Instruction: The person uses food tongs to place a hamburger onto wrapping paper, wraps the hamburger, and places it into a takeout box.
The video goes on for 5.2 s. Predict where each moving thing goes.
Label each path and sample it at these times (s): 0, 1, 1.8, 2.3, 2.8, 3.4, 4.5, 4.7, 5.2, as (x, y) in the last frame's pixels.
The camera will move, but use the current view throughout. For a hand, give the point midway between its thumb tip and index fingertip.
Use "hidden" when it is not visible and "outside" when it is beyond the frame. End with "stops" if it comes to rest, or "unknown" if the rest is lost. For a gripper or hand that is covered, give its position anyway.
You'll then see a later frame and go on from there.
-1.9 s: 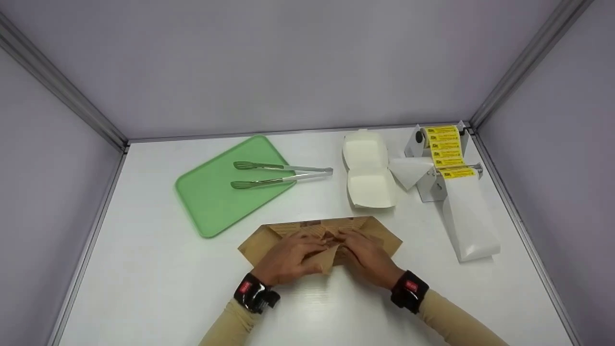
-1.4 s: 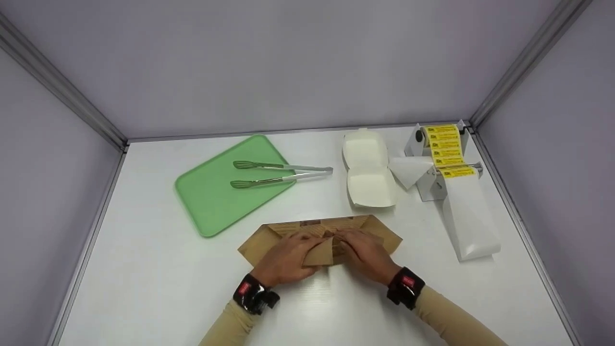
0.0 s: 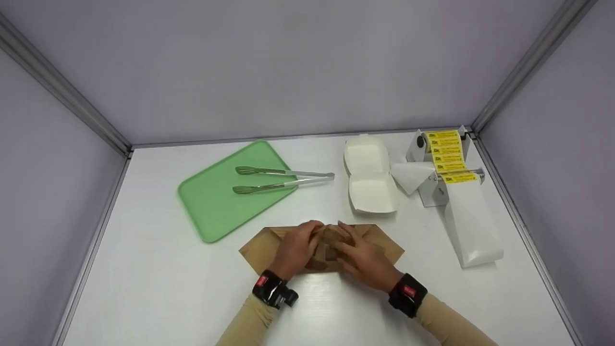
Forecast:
left hand: (324, 228) (327, 239) (325, 238) (326, 242) (330, 242) stops
right hand: (334, 248) (328, 251) (327, 252) (331, 250) (337, 247) (378, 233) (388, 254) (389, 254) (389, 246)

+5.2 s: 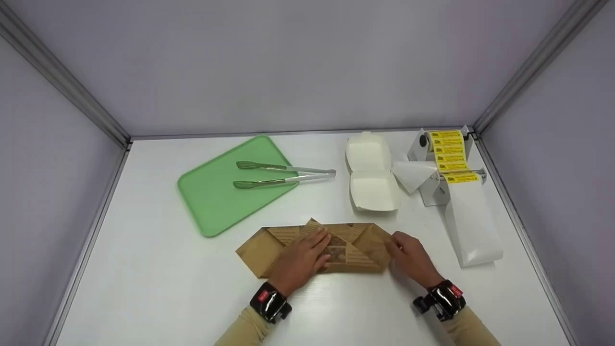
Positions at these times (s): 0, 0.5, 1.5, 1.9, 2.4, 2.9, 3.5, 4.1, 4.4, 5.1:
hamburger in brown wrapping paper: (318, 248) (316, 249) (306, 250) (303, 250) stops
right hand: (390, 245) (378, 241) (336, 237) (327, 241) (323, 249) (325, 255) (329, 249) (337, 244) (335, 233) (323, 236)

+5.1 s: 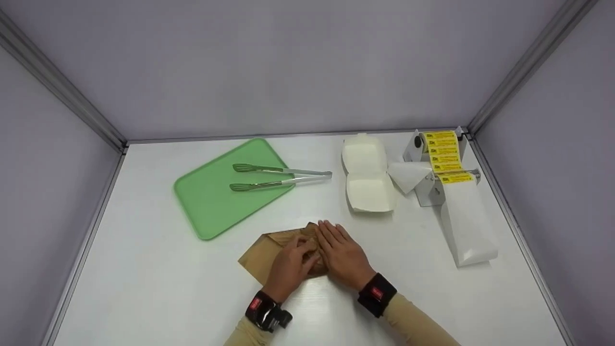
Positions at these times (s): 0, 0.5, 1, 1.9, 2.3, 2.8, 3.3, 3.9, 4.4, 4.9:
hamburger in brown wrapping paper: (297, 252) (295, 255) (293, 256) (291, 255) (291, 254) (293, 252) (299, 250) (309, 248) (317, 247) (321, 249)
left hand: (320, 248) (287, 239) (262, 248) (254, 257) (254, 253) (262, 249) (280, 241) (309, 236) (320, 235) (328, 238)
right hand: (320, 237) (316, 239) (307, 246) (305, 249) (305, 248) (306, 245) (309, 240) (314, 236) stops

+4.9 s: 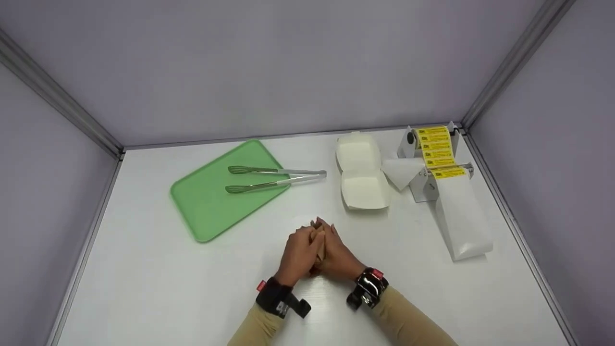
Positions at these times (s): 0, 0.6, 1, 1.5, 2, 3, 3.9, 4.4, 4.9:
right hand: (312, 236) (319, 235) (323, 227) (328, 230) (325, 235) (328, 243) (330, 260) (328, 261) (325, 268)

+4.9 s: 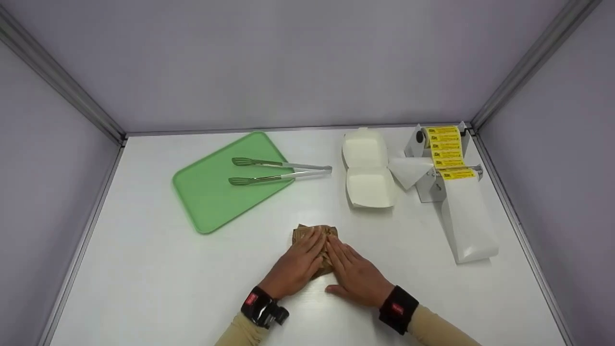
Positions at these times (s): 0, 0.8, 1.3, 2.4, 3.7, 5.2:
right hand: (327, 265) (357, 224) (411, 192) (443, 178) stops

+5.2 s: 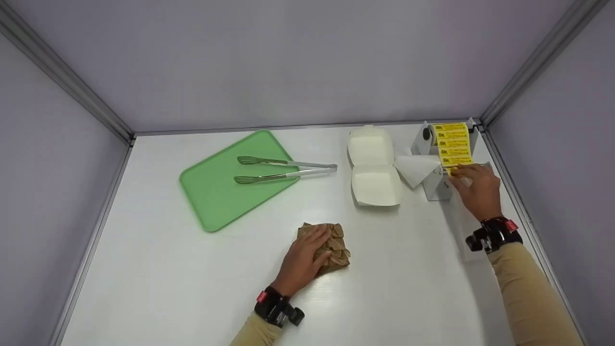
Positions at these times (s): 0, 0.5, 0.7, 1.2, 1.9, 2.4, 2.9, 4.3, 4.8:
yellow label sticker: (461, 171) (462, 170) (463, 171) (464, 173) (464, 175) (484, 183) (497, 185) (424, 180) (375, 212)
right hand: (449, 173) (451, 175) (453, 178) (460, 178) (469, 173) (488, 177) (505, 186) (425, 197) (389, 211)

